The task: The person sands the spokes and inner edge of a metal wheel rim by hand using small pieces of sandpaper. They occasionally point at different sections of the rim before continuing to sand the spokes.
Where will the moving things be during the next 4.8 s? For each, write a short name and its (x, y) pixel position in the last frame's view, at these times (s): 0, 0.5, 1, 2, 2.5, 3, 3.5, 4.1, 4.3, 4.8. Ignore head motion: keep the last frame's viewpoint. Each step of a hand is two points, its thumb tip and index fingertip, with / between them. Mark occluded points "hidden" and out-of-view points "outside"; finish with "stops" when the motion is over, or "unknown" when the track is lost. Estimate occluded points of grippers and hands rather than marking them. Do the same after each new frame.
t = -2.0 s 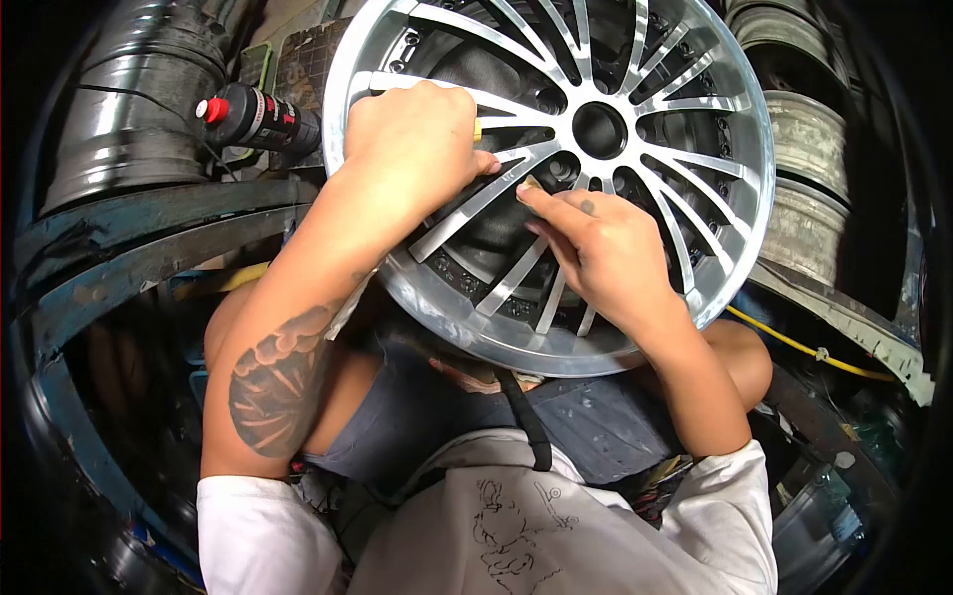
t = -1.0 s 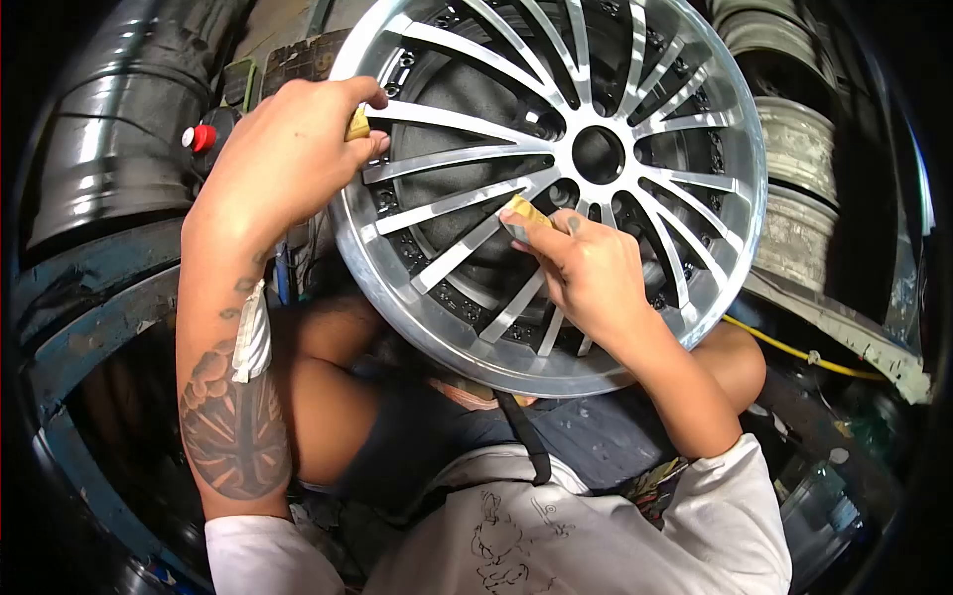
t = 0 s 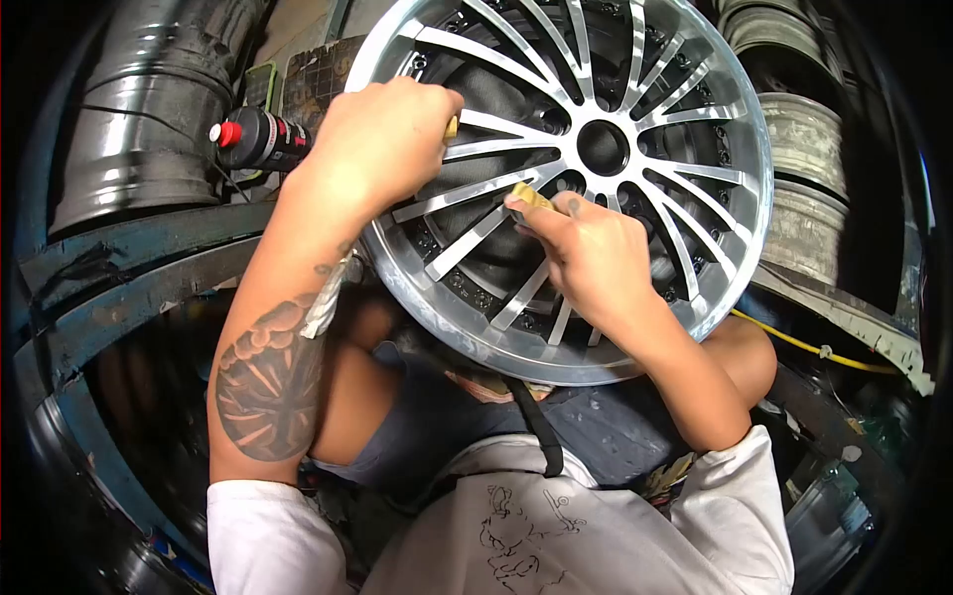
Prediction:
folded grey and yellow sandpaper: (527, 196) (624, 174) (663, 220) (658, 248) (626, 273) (692, 231) (563, 222) (435, 232) stops
small yellow sandpaper piece: (451, 128) (494, 153) (491, 155) (382, 127) (339, 122) (368, 56) (419, 129) (414, 64) (395, 61) (349, 107)
left hand: (435, 134)/(437, 122) (505, 205)/(508, 103) (495, 202)/(519, 111) (447, 133)/(445, 135) (370, 46)/(356, 58) (428, 58)/(433, 70) (431, 155)/(427, 100) (406, 87)/(390, 76) (389, 91)/(382, 84) (352, 123)/(353, 116)
right hand: (545, 235)/(520, 209) (620, 212)/(621, 192) (650, 239)/(662, 230) (639, 256)/(632, 248) (615, 288)/(613, 266) (675, 247)/(693, 244) (576, 258)/(578, 232) (467, 262)/(431, 232) (465, 264)/(426, 230) (457, 266)/(427, 232)

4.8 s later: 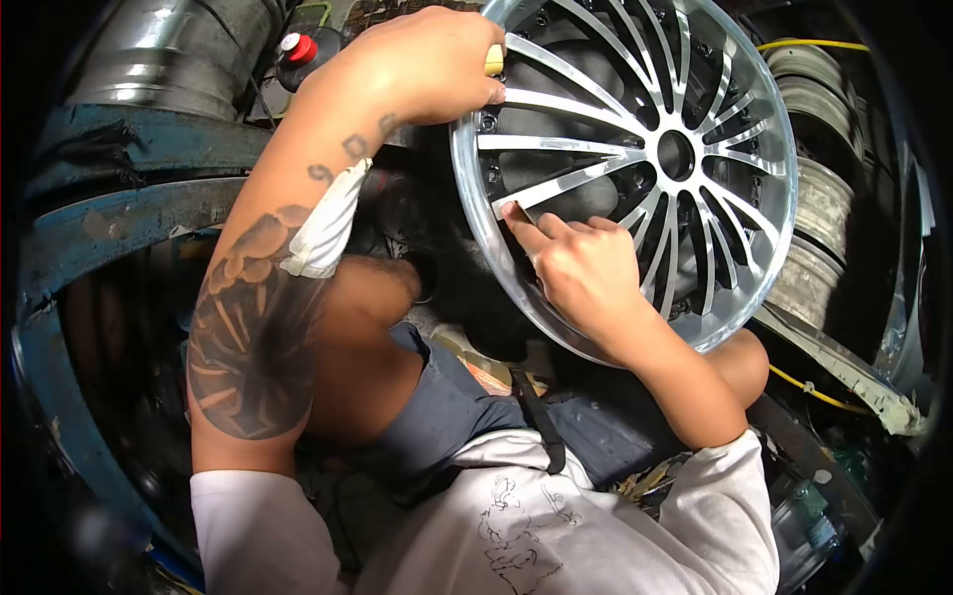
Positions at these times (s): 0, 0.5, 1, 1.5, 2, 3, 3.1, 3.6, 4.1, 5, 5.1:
folded grey and yellow sandpaper: (520, 213) (518, 216) (514, 203) (533, 226) (539, 226) (666, 204) (619, 195) (518, 204) (523, 228) (602, 192) (566, 188)
small yellow sandpaper piece: (493, 59) (509, 35) (516, 36) (526, 41) (516, 44) (598, 95) (573, 73) (550, 58) (560, 66) (533, 77) (525, 71)
left hand: (497, 76)/(487, 70) (515, 65)/(502, 51) (522, 67)/(507, 51) (519, 62)/(503, 54) (509, 64)/(513, 36) (630, 167)/(626, 142) (606, 134)/(609, 100) (561, 94)/(561, 61) (572, 115)/(575, 88) (551, 144)/(542, 97) (540, 127)/(531, 83)
right hand: (536, 250)/(511, 210) (542, 257)/(509, 216) (532, 245)/(503, 202) (558, 264)/(524, 226) (556, 258)/(523, 218) (689, 187)/(638, 165) (588, 202)/(597, 199) (534, 234)/(516, 203) (551, 257)/(524, 227) (569, 205)/(592, 206) (546, 222)/(571, 206)

